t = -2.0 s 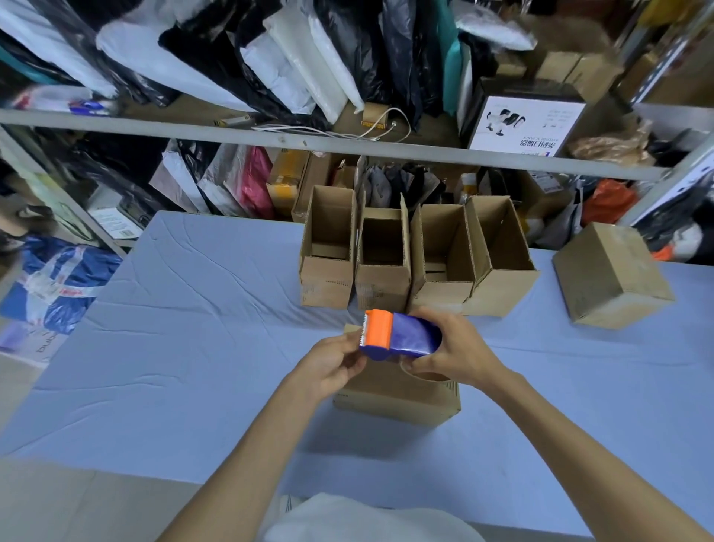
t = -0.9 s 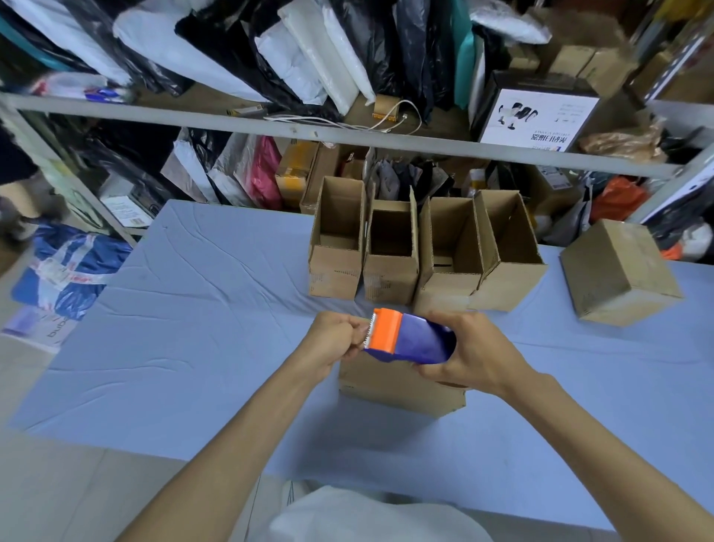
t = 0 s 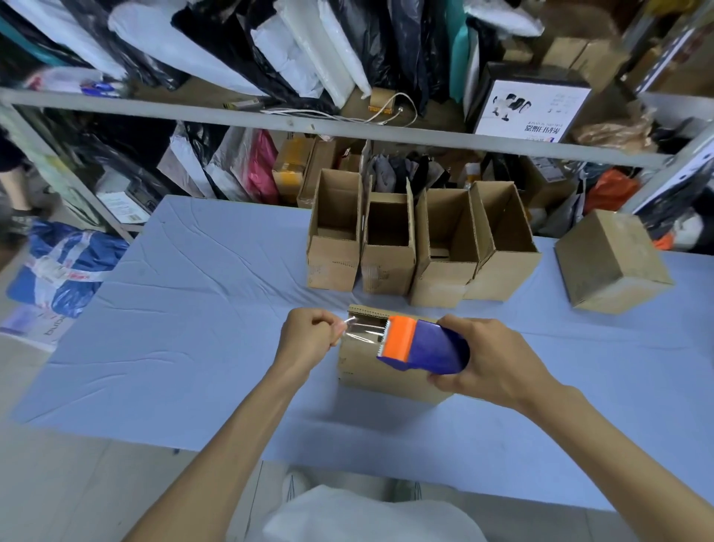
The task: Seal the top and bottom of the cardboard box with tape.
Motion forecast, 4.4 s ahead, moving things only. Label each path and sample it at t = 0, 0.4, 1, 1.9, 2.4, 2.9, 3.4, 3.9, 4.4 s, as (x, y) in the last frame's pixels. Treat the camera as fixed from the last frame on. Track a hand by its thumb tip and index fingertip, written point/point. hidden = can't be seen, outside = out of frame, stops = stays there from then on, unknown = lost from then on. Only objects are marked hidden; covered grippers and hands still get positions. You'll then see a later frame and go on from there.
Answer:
blue and orange tape dispenser: (424, 346) (429, 304) (465, 312) (403, 308) (427, 316) (440, 269) (381, 256) (346, 246) (337, 231)
small brown cardboard box: (393, 369) (393, 369) (393, 369) (393, 369) (393, 369) (393, 369) (393, 369) (393, 369) (399, 341)
left hand: (333, 327)/(343, 332) (342, 273)/(337, 291) (282, 258)/(274, 277) (255, 278)/(249, 284) (249, 263)/(243, 271) (293, 296)/(288, 300) (270, 310)/(282, 309) (249, 336)/(245, 321) (400, 361)/(411, 329)
right hand: (429, 382)/(432, 339) (427, 337)/(433, 296) (460, 347)/(466, 301) (406, 341)/(411, 291) (422, 358)/(433, 309) (436, 307)/(456, 247) (375, 282)/(378, 227) (340, 269)/(345, 221) (331, 253)/(340, 204)

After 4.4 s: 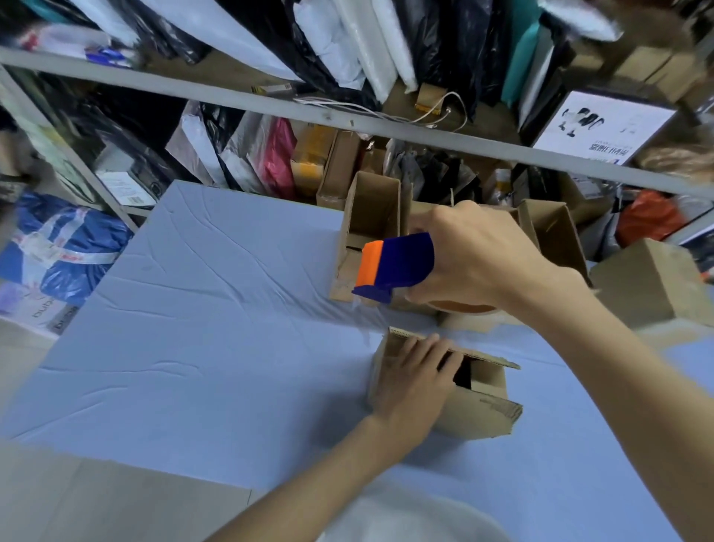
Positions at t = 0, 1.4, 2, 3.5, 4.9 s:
blue and orange tape dispenser: (402, 267) (456, 358) (477, 365) (422, 309) (407, 308)
small brown cardboard box: (446, 386) (439, 398) (446, 395) (445, 387) (444, 393)
left hand: (446, 408)/(460, 372) (367, 380)/(369, 332) (419, 399)/(415, 335) (422, 381)/(406, 322) (421, 378)/(408, 332)
right hand: (394, 295)/(404, 234) (450, 390)/(457, 339) (478, 398)/(477, 347) (411, 336)/(423, 294) (390, 332)/(412, 292)

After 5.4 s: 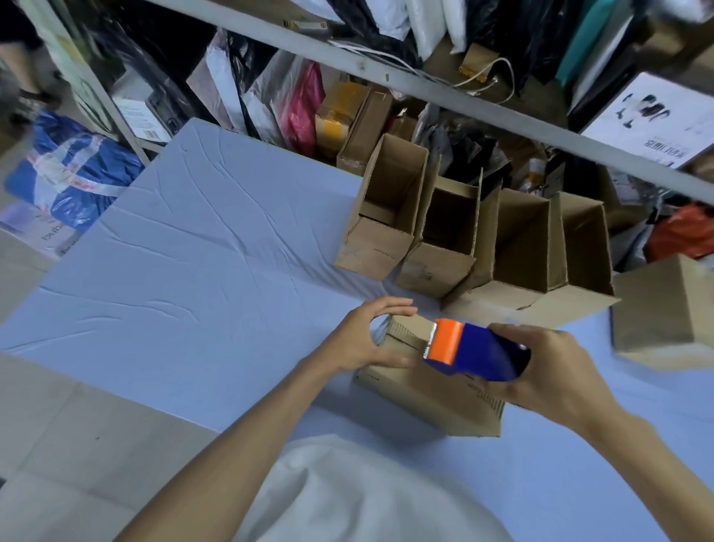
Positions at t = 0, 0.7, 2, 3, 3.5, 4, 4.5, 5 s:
blue and orange tape dispenser: (476, 352) (471, 364) (511, 393) (474, 401) (464, 376) (467, 372) (501, 410) (501, 410)
small brown cardboard box: (432, 380) (443, 386) (408, 373) (367, 358) (366, 360) (378, 369) (367, 363) (387, 342)
left hand: (415, 361)/(410, 303) (410, 337)/(389, 328) (383, 335)/(359, 323) (396, 355)/(405, 338) (397, 352)/(406, 336) (345, 327)/(352, 293) (332, 310)/(303, 311) (318, 292)/(315, 298)
right hand: (478, 393)/(481, 332) (448, 383)/(469, 336) (483, 406)/(495, 355) (453, 414)/(469, 382) (436, 387)/(466, 359) (458, 394)/(457, 358) (409, 352)/(407, 382) (433, 340)/(424, 343)

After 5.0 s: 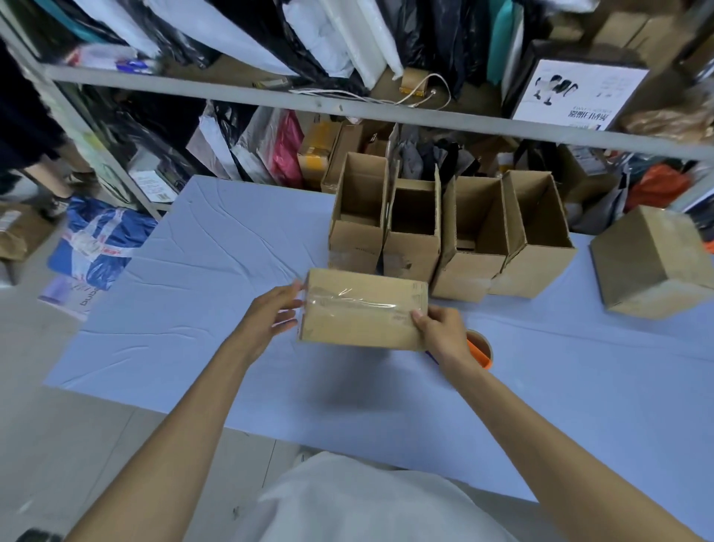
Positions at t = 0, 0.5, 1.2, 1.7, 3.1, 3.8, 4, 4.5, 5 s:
blue and orange tape dispenser: (473, 350) (473, 350) (473, 350) (473, 350) (424, 321) (423, 306) (420, 300) (415, 298) (455, 318)
small brown cardboard box: (364, 311) (362, 323) (359, 340) (348, 349) (328, 371) stops
left hand: (304, 284)/(306, 293) (316, 331)/(302, 312) (334, 336)/(326, 331) (390, 343)/(350, 291) (385, 308)/(390, 312) (380, 294)/(381, 308) (380, 292)/(381, 300) (368, 289)/(372, 299) (367, 294)/(364, 301)
right hand: (412, 311)/(405, 315) (405, 297)/(416, 294) (395, 327)/(407, 299) (381, 354)/(402, 319) (436, 342)/(437, 304) (412, 331)/(426, 293) (408, 323)/(420, 284) (401, 321)/(413, 285) (447, 350)/(456, 313)

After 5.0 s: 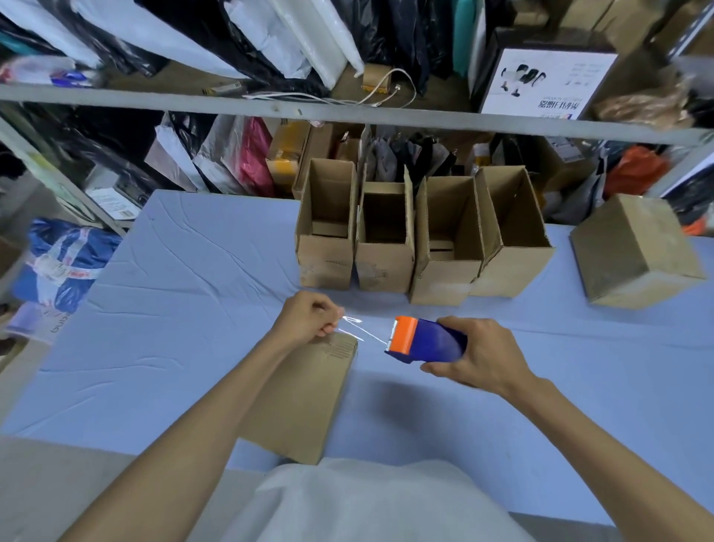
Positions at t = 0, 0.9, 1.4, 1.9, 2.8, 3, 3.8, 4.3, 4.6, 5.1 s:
blue and orange tape dispenser: (426, 341) (419, 350) (420, 350) (420, 349) (414, 336) (414, 333) (358, 307) (396, 341) (401, 354) (378, 333)
small brown cardboard box: (300, 396) (305, 397) (305, 397) (298, 395) (324, 382) (332, 381) (293, 362) stops
left hand: (337, 313)/(335, 320) (352, 335)/(335, 328) (354, 336)/(333, 327) (351, 335)/(322, 317) (357, 355)/(329, 296) (360, 351)/(344, 298) (347, 355)/(323, 301) (345, 354)/(326, 300) stops
right hand: (423, 370)/(432, 327) (416, 376)/(428, 338) (415, 375)/(428, 335) (416, 373)/(429, 336) (400, 355)/(422, 313) (398, 346)/(421, 309) (344, 319)/(373, 288) (387, 358)/(410, 331) (395, 370)/(419, 349) (369, 348)/(394, 318)

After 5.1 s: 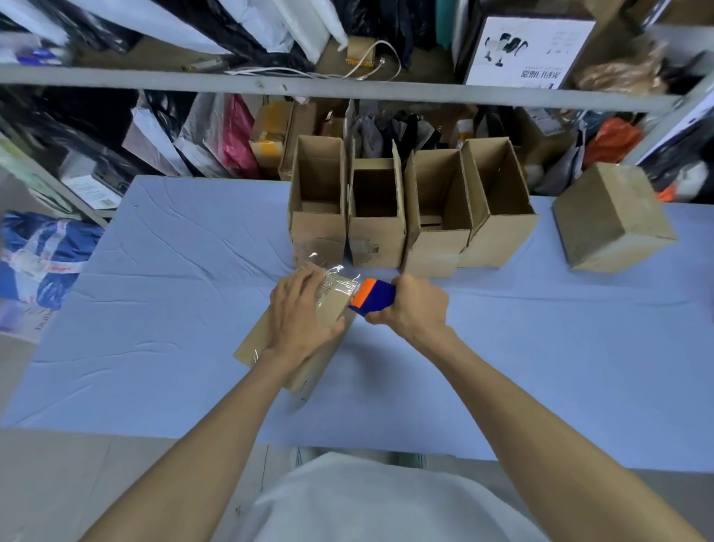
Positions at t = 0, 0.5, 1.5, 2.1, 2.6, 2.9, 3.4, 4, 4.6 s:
blue and orange tape dispenser: (377, 297) (424, 311) (402, 338) stops
small brown cardboard box: (298, 333) (302, 334) (354, 327) (355, 330) (351, 334) (354, 334) (355, 326) stops
left hand: (342, 321)/(319, 274) (349, 323)/(328, 280) (331, 269)/(329, 254) (325, 275)/(327, 277) (324, 278)/(321, 286) (328, 278)/(325, 288) (328, 288)/(324, 296) (326, 282)/(324, 284) (324, 286)/(321, 274)
right hand: (366, 318)/(390, 288) (432, 330)/(439, 292) (386, 284)/(399, 274) (383, 291)/(392, 280) (376, 283)/(385, 288) (380, 282)/(389, 285) (384, 288)/(391, 294) (379, 279)/(387, 285) (379, 291)/(394, 273)

